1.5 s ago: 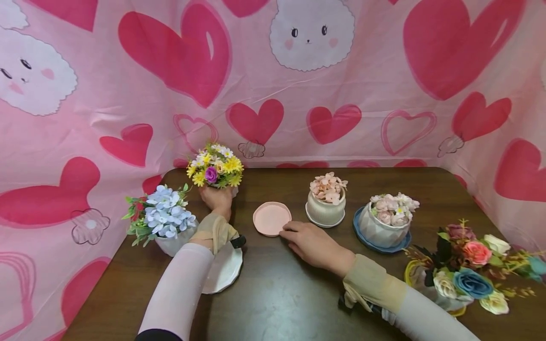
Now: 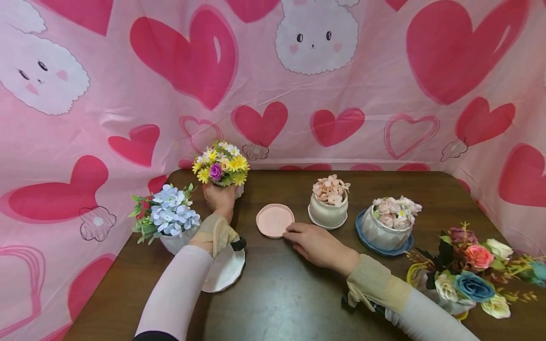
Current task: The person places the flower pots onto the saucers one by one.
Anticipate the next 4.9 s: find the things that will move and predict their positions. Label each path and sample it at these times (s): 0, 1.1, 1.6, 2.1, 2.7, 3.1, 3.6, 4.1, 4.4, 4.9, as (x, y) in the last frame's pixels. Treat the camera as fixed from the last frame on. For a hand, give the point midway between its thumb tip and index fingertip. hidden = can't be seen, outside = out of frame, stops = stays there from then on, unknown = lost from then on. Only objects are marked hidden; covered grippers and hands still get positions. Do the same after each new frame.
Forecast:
pot of yellow, white and purple flowers: (222, 171) (224, 169) (226, 168) (228, 167) (228, 169) (231, 169) (235, 169) (237, 170) (239, 170) (242, 172)
left hand: (227, 177) (229, 172) (232, 175) (233, 174) (233, 175) (235, 176) (237, 175) (238, 179) stops

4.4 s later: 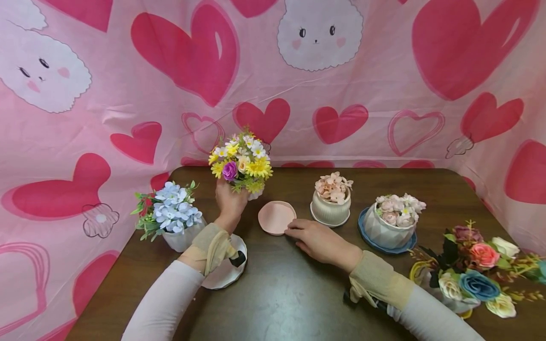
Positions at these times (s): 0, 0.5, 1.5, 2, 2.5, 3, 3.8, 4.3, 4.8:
pot of yellow, white and purple flowers: (241, 168) (244, 170) (251, 174) (254, 176) (259, 178) (264, 181) (269, 188) (269, 191) (271, 193)
left hand: (242, 176) (244, 178) (251, 181) (254, 183) (258, 186) (262, 189) (265, 195) stops

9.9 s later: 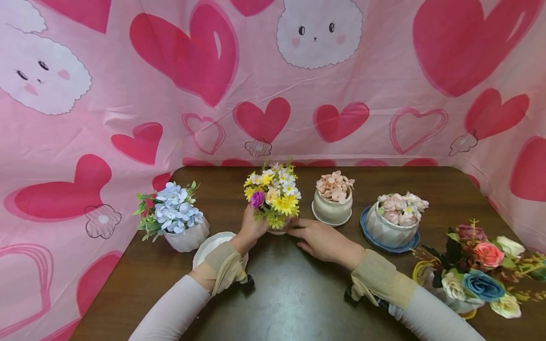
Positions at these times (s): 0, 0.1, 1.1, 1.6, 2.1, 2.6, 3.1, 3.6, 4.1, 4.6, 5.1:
pot of yellow, white and purple flowers: (273, 197) (273, 197) (274, 198) (273, 198) (273, 198) (274, 198) (271, 196) (262, 191) (255, 186) (253, 180) (253, 178)
small pink saucer: (279, 228) (279, 228) (279, 229) (279, 229) (278, 228) (279, 228) (276, 227) (267, 220) (262, 214) (260, 208) (259, 204)
left hand: (273, 205) (273, 205) (271, 213) (264, 222) (268, 236) (274, 245) (276, 245) (267, 238) (261, 230) (260, 222) (259, 219)
right hand: (291, 241) (291, 241) (292, 241) (292, 241) (296, 237) (295, 237) (292, 237) (282, 231) (276, 223) (272, 217) (271, 213)

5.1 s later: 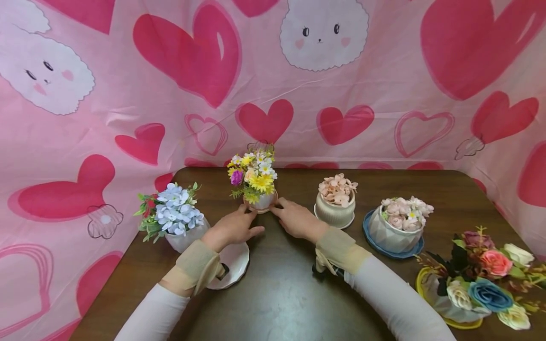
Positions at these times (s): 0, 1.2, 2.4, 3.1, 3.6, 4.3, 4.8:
white scalloped saucer: (222, 261) (222, 261) (221, 261) (222, 261) (228, 261) (243, 260) (258, 257)
left hand: (261, 221) (251, 231) (188, 257) (178, 246) (176, 229) (179, 218) (180, 218)
right hand: (272, 215) (272, 234) (245, 275) (247, 278) (253, 281) (270, 281) (286, 279)

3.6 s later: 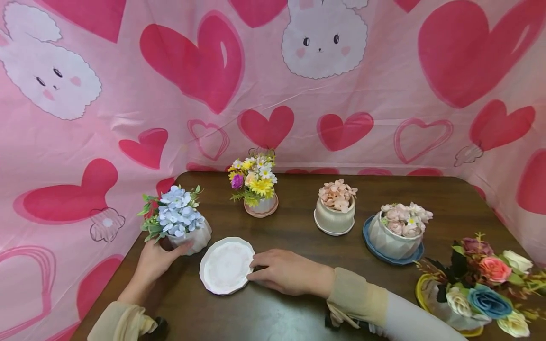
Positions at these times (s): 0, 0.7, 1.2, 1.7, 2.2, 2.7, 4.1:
white scalloped saucer: (228, 265) (243, 264) (257, 261) (273, 260) (279, 260) stops
left hand: (177, 232) (180, 221) (181, 221) stops
right hand: (252, 285) (270, 286) (286, 284) (301, 283) (307, 283) stops

